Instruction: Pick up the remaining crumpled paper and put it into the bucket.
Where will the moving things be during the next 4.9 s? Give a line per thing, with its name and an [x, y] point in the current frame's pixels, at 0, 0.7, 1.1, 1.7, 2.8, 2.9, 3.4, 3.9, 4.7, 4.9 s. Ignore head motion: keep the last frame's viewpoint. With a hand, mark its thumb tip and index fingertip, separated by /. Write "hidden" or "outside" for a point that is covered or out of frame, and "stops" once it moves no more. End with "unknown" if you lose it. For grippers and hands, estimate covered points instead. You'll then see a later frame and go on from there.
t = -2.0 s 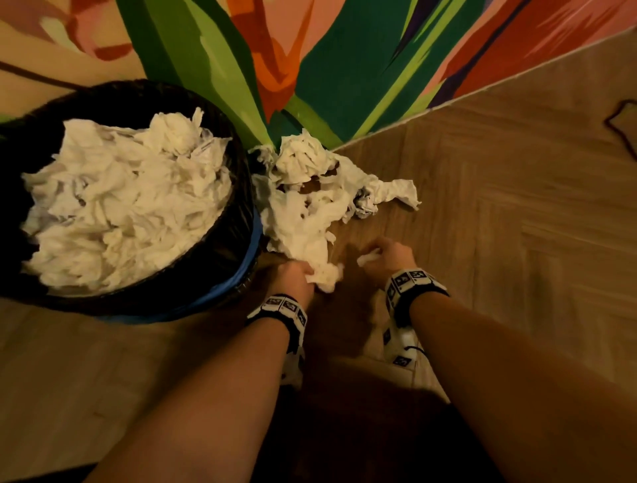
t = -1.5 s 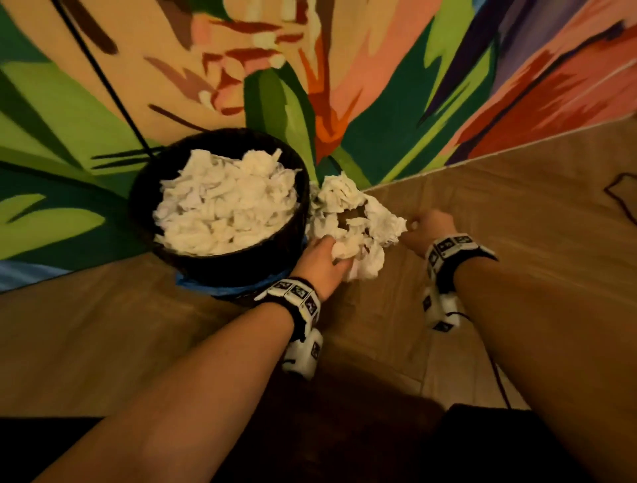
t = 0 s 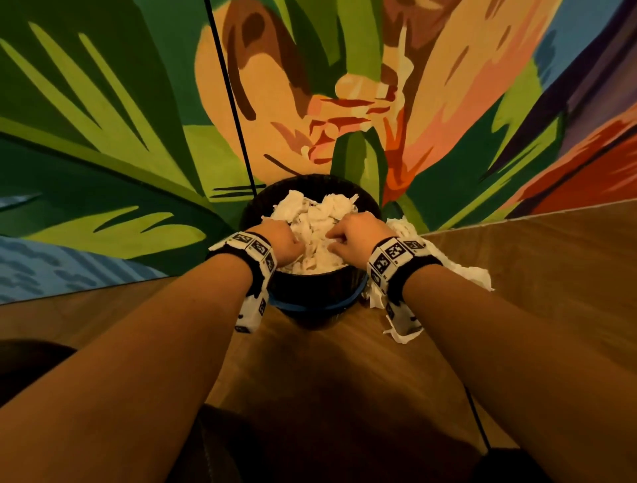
creased white paper sheet: [403, 333] [403, 333] [403, 333] [403, 333] [408, 315] [405, 314] [435, 325] [425, 328] [393, 326] [400, 329]
crumpled white paper strip: hidden hidden hidden [380, 273] [380, 273] [380, 273] [380, 273] [383, 269] [378, 300] [367, 322]
left hand: [301, 244]/[280, 258] [302, 214]/[288, 234] [384, 179]/[382, 182] [408, 344]/[405, 336] [407, 323]/[406, 314] [402, 320]/[403, 314] [413, 323]/[403, 340] [398, 295]/[387, 279] [376, 320]/[384, 311] [367, 315]/[367, 318]
right hand: [328, 245]/[329, 242] [339, 230]/[322, 217] [414, 199]/[401, 174] [454, 322]/[452, 325] [411, 311]/[413, 312] [405, 313]/[410, 309] [451, 309]/[452, 310] [436, 326]/[425, 316] [383, 312]/[386, 303] [388, 311]/[396, 313]

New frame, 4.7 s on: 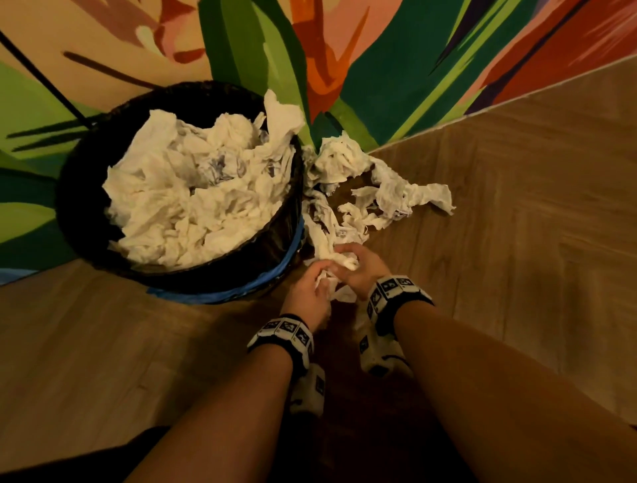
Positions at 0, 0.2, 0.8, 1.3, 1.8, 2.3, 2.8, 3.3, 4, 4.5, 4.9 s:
creased white paper sheet: [344, 279] [353, 280] [397, 292] [412, 297] [440, 178] [266, 71] [268, 141] hidden hidden hidden hidden
crumpled white paper strip: [323, 249] [314, 280] [316, 282] [329, 294] [365, 243] [117, 49] [162, 202] hidden hidden hidden hidden
left hand: [324, 276]/[332, 263] [311, 274]/[313, 274] [314, 292]/[316, 270] [334, 299]/[329, 289] [396, 248]/[374, 254] outside [171, 210]/[160, 204] [177, 208]/[161, 236] [197, 165]/[165, 204] [425, 144]/[408, 171] [336, 284]/[336, 264]
right hand: [330, 265]/[334, 250] [337, 262]/[347, 260] [395, 259]/[404, 263] [400, 293]/[400, 273] [417, 169]/[403, 190] [304, 41]/outside [226, 176]/[259, 199] [238, 206]/[248, 216] [267, 170]/[232, 160] [396, 148]/[381, 136] [383, 256]/[373, 249]

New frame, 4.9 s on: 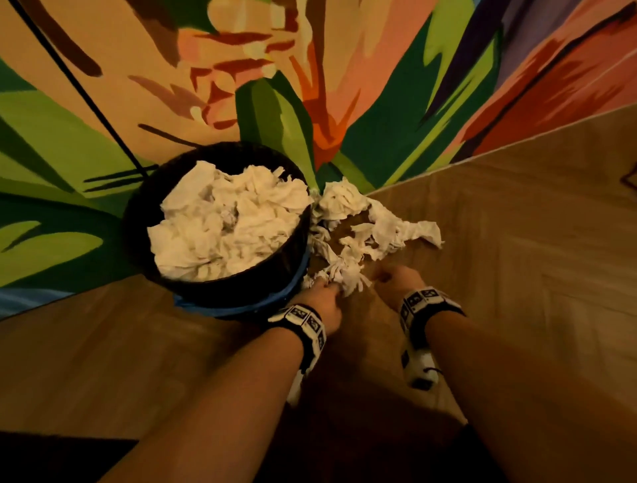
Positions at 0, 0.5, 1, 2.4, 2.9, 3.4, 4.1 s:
ragged white paper piece: [318, 278] [303, 290] [301, 291] [306, 305] [338, 310] [350, 120] [216, 202]
ragged white paper wad: [348, 272] [348, 272] [347, 291] [373, 315] [385, 305] [396, 137] [261, 201]
left hand: [336, 306]/[337, 290] [324, 319]/[332, 295] [313, 327]/[309, 298] [323, 323]/[303, 302] [363, 318]/[341, 321] [380, 127]/[374, 127] [207, 222]/[208, 196]
right hand: [378, 283]/[370, 277] [351, 309]/[345, 288] [354, 314]/[353, 311] [369, 322]/[366, 318] [386, 279]/[381, 301] [370, 162]/[369, 155] [244, 226]/[257, 228]

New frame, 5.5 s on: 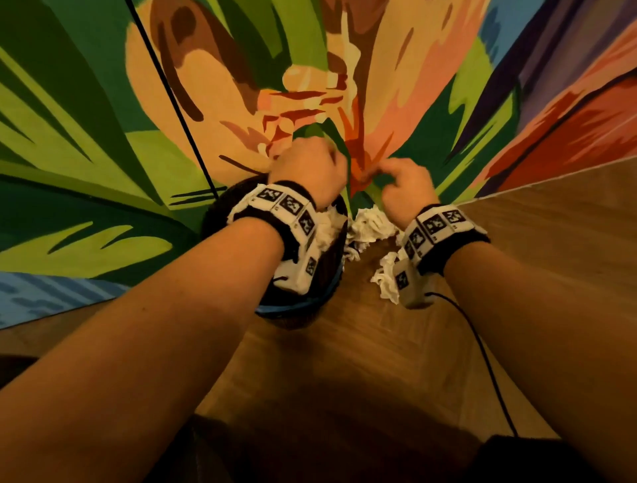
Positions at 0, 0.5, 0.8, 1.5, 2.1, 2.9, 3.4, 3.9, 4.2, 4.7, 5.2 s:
crumpled white paper: [386, 277] [386, 277] [389, 273] [381, 302] [389, 329] [350, 237] [310, 142] hidden hidden hidden hidden
crumpled white paper: [412, 252] [412, 252] [412, 252] [428, 275] [422, 284] [385, 219] [348, 153] [318, 204] hidden hidden hidden
left hand: [340, 148]/[334, 170] [397, 274]/[399, 270] [396, 308]/[396, 289] [368, 272]/[374, 272] [393, 338]/[390, 315] [420, 263]/[411, 273] [298, 147]/[304, 125] [262, 240]/[246, 252] [266, 240]/[243, 255] [266, 219]/[245, 237] [379, 150]/[367, 173]
right hand: [397, 195]/[360, 181] [432, 245]/[420, 241] [423, 278]/[399, 271] [431, 251]/[421, 244] [414, 290]/[419, 274] [412, 231]/[413, 243] [343, 168]/[334, 148] [301, 225]/[306, 231] [300, 235]/[298, 226] [305, 226]/[304, 212] [390, 172]/[381, 166]

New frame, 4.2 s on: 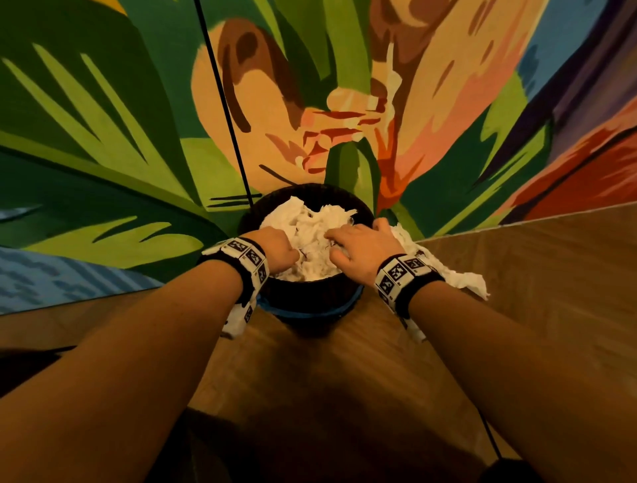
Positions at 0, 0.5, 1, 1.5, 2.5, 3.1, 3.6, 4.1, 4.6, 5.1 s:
small printed paper ball: [427, 265] [427, 265] [427, 265] [427, 265] [430, 264] [415, 300] [444, 258] [339, 170] hidden hidden
twisted white paper strip: [431, 249] [431, 249] [431, 249] [431, 249] [441, 247] [440, 269] [416, 239] [374, 186] hidden hidden
elongated crumpled white paper: [469, 284] [469, 284] [469, 284] [469, 284] [442, 284] [443, 317] [447, 327] stops
left hand: [297, 248]/[275, 260] [300, 227]/[279, 243] [417, 172]/[403, 192] [424, 303]/[422, 300] [417, 287]/[423, 268] [407, 307]/[412, 295] [442, 265]/[448, 255] [352, 173]/[342, 157] [301, 242]/[297, 222] [357, 182]/[376, 146]
right hand: [331, 245]/[328, 237] [337, 237]/[335, 224] [422, 193]/[413, 186] [462, 265]/[461, 265] [449, 274]/[455, 279] [443, 302]/[437, 292] [441, 265]/[444, 265] [384, 193]/[381, 177] [330, 240]/[337, 250] [411, 205]/[401, 194]

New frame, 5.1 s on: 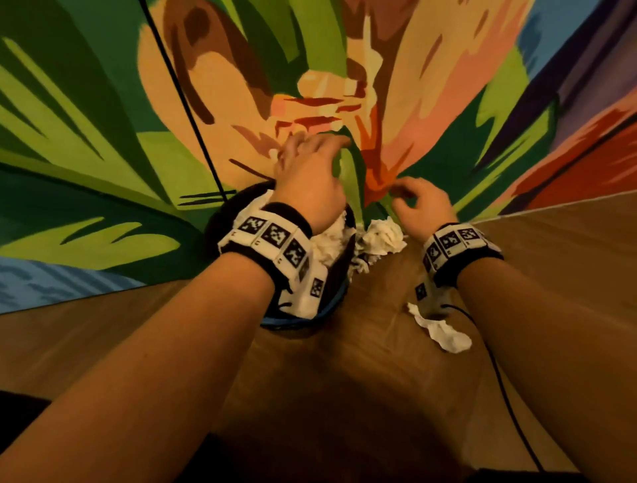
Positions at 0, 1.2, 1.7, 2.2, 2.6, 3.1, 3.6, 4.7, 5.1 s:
elongated crumpled white paper: [441, 331] [426, 285] [406, 299] [422, 267] [428, 304] [423, 320] hidden hidden hidden
large crumpled white paper ball: [383, 237] [383, 237] [388, 257] [431, 236] [414, 265] [417, 276] [434, 201] [291, 242] hidden
small crumpled white tissue: hidden hidden [379, 276] [389, 291] [386, 321] [384, 316] [426, 232] [263, 245] hidden
left hand: [327, 180]/[348, 138] [388, 270]/[375, 250] [387, 279]/[380, 281] [374, 276]/[390, 275] [395, 326]/[383, 312] [389, 327]/[385, 310] [425, 241]/[435, 244] [260, 264]/[253, 255] [248, 265]/[253, 257]
right hand: [394, 201]/[383, 189] [412, 257]/[421, 257] [391, 271]/[393, 268] [428, 244]/[430, 235] [416, 282]/[418, 257] [414, 290]/[424, 293] [422, 210]/[418, 211] [313, 255]/[287, 232] [303, 228]/[289, 230]

